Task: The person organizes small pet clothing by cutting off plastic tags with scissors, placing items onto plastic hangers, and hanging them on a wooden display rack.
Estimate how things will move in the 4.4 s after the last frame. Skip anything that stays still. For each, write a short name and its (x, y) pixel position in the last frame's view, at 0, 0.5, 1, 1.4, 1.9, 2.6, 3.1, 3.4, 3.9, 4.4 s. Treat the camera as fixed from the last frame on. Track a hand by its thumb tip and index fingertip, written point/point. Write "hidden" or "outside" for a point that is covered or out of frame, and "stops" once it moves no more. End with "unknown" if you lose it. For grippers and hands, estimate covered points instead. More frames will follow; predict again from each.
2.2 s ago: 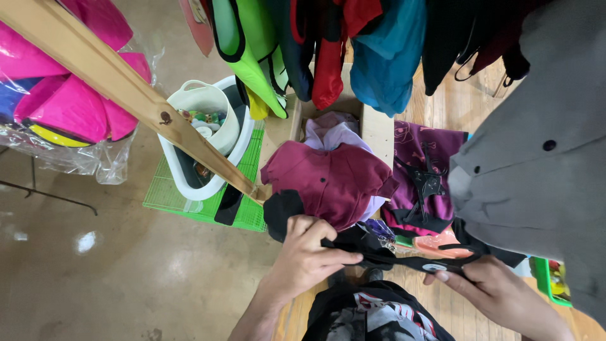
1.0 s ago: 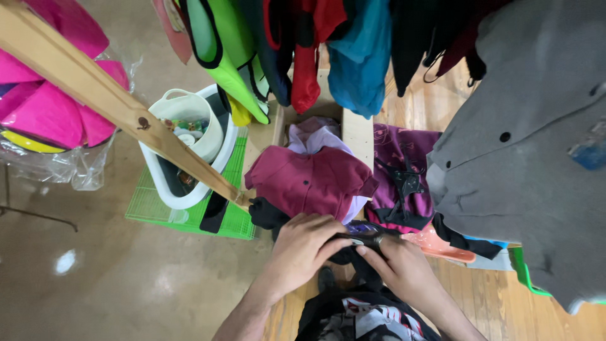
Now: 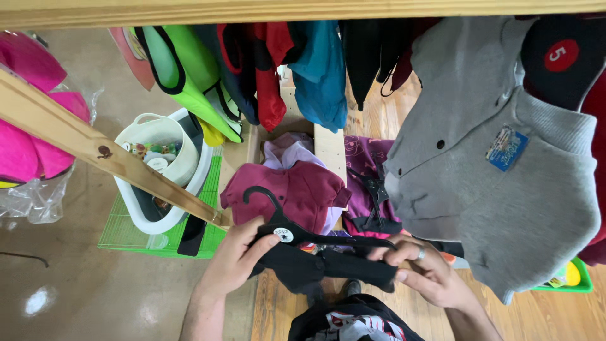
black pet shirt: (317, 267) (326, 263) (324, 262) (320, 263) (322, 255) (338, 261) (335, 234) (328, 229) (324, 217) (386, 136)
black hanger with round white sticker: (286, 232) (289, 229) (295, 236) (297, 230) (298, 230) (336, 228) (355, 217) (374, 204) (386, 189) (486, 106)
left hand: (278, 235)/(257, 245) (280, 233)/(279, 234) (286, 239)/(276, 245) (288, 237)/(279, 237) (289, 234)/(279, 236) (331, 233)/(320, 224) (323, 251)/(317, 226) (290, 219)/(289, 212) (279, 211)/(275, 199) (289, 210)/(294, 197)
right hand: (392, 272)/(381, 265) (407, 256)/(400, 253) (410, 254)/(407, 258) (401, 254)/(412, 257) (380, 257)/(386, 249) (372, 217)/(361, 221) (367, 225)/(385, 233) (386, 210)/(390, 222) (391, 195)/(424, 215) (490, 114)/(514, 168)

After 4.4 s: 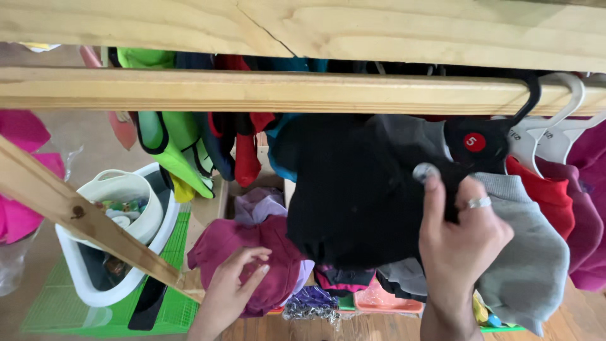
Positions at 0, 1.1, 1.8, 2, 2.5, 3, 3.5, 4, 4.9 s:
black pet shirt: (355, 194) (383, 195) (389, 203) (373, 198) (394, 202) (434, 200) (432, 199) (490, 211) (398, 201)
black hanger with round white sticker: (428, 171) (436, 130) (426, 135) (430, 133) (451, 127) (494, 124) (472, 129) (512, 131) (443, 139)
gray pet shirt on black size 5 hanger: (516, 242) (516, 242) (516, 242) (516, 242) (516, 242) (575, 234) (567, 231) outside (555, 220)
left hand: (265, 267)/(270, 253) (292, 266)/(295, 261) (283, 281)/(286, 279) (282, 290)/(286, 289) (276, 298)/(279, 295) (271, 297)/(276, 294) (274, 294)/(281, 294) (265, 292)/(272, 292) (270, 291)/(276, 292)
right hand: (432, 177)/(455, 219) (437, 135)/(455, 168) (432, 145)/(452, 135) (413, 162)/(420, 158) (402, 141)/(413, 110) (445, 140)/(457, 111) (475, 150)/(442, 123) (560, 147)/(517, 121) (441, 173)/(387, 155)

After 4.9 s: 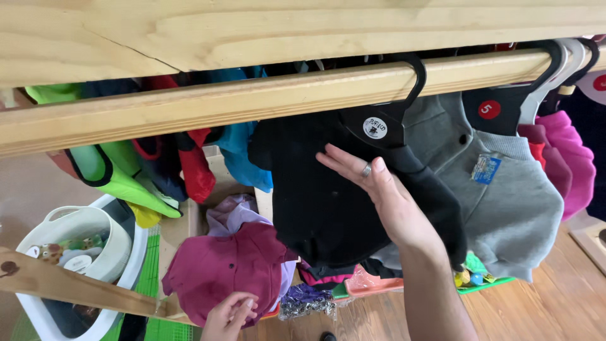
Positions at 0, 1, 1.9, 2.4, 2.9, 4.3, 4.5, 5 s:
black pet shirt: (346, 194) (434, 179) (433, 184) (364, 198) stops
black hanger with round white sticker: (378, 125) (531, 88) (510, 109) (503, 113) (503, 113) hidden hidden hidden
black hanger with white lettering: (315, 270) (315, 270) (315, 270) (315, 270) (327, 229) (343, 235) (346, 236) (329, 240)
gray pet shirt on black size 5 hanger: (488, 189) (561, 211) (564, 199) (558, 197) (558, 197) hidden hidden hidden
left hand: (249, 302)/(256, 301) (261, 298)/(266, 299) outside (265, 339)/outside outside (316, 332)/(319, 335) (304, 316)/(306, 320) (291, 273)/(290, 274)
right hand: (379, 160)/(330, 149) (498, 115)/(489, 67) (465, 130)/(463, 98) (346, 205)/(337, 194) (313, 247)/(317, 241) (340, 251)/(337, 268) (343, 253)/(332, 256) (327, 247)/(339, 272)

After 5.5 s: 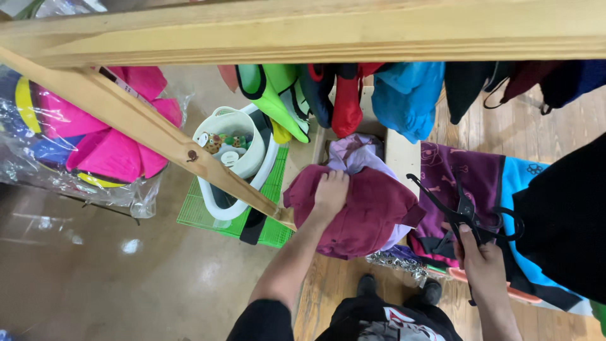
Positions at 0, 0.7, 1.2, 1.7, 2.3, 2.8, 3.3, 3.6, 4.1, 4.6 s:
maroon buttoned pet shirt: (352, 210) (356, 212) (366, 246) (413, 289) (439, 312) (477, 326) (487, 305) (499, 317) (464, 288) (440, 263)
black hanger with white lettering: (468, 225) (478, 224) (515, 252) (554, 302) (552, 331) (565, 329) (534, 314) (518, 304) (502, 284) (461, 227)
left hand: (343, 185)/(346, 180) (343, 170)/(349, 164) (377, 234)/(386, 227) (427, 269)/(433, 267) (459, 291)/(470, 277) (463, 323)/(490, 321) (479, 315)/(500, 321) (482, 305)/(510, 310) (482, 303)/(501, 251) (448, 249)/(467, 226)
right hand: (463, 226)/(456, 259) (478, 223)/(455, 222) (528, 254)/(511, 258) (557, 303)/(528, 300) (550, 331)/outside (562, 333)/outside (533, 318)/outside (490, 307)/(510, 330) (478, 292)/(472, 296) (495, 303)/(501, 280)

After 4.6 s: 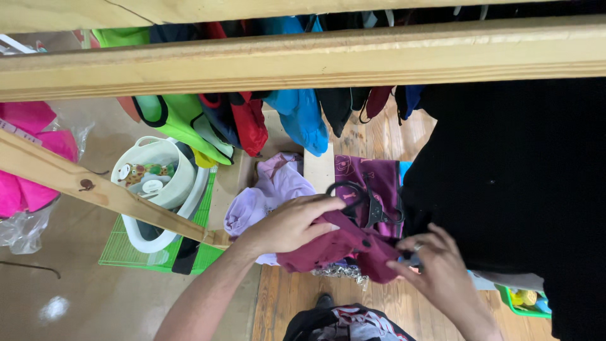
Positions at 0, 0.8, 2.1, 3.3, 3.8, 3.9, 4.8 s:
maroon buttoned pet shirt: (341, 246) (349, 240) (347, 243) (339, 225) (353, 218) (356, 212) (391, 177)
black hanger with white lettering: (346, 210) (331, 194) (370, 212) (396, 191) (419, 182) (416, 180) (479, 159)
left hand: (335, 229)/(349, 209) (327, 217)/(329, 195) (346, 230)/(361, 211) (301, 208)/(315, 200) (291, 189)/(292, 195) (294, 190)/(283, 204) (291, 205)/(302, 201)
right hand: (386, 273)/(392, 254) (423, 255)/(425, 269) (381, 237)/(379, 240) (411, 201)/(408, 202) (438, 188)/(431, 196) (440, 188)/(434, 193) (497, 176)/(507, 178)

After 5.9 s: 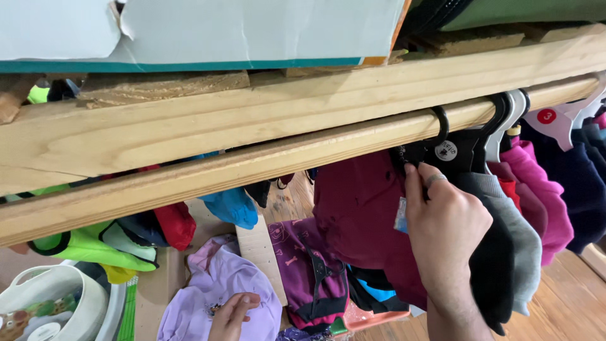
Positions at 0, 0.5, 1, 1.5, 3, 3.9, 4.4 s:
maroon buttoned pet shirt: (365, 213) (367, 221) (369, 219) (382, 213) (432, 209) (428, 214) (428, 214)
left hand: (245, 297)/(256, 299) (236, 307)/(248, 312) (230, 316)/(241, 320) (239, 333)/(251, 334) outside outside outside
right hand: (413, 168)/(418, 175) (419, 179)/(425, 179) (430, 183)/(429, 173) (369, 209)/(362, 219) (479, 158)/(448, 132) (345, 214)/(337, 218) (312, 282)/(323, 284)

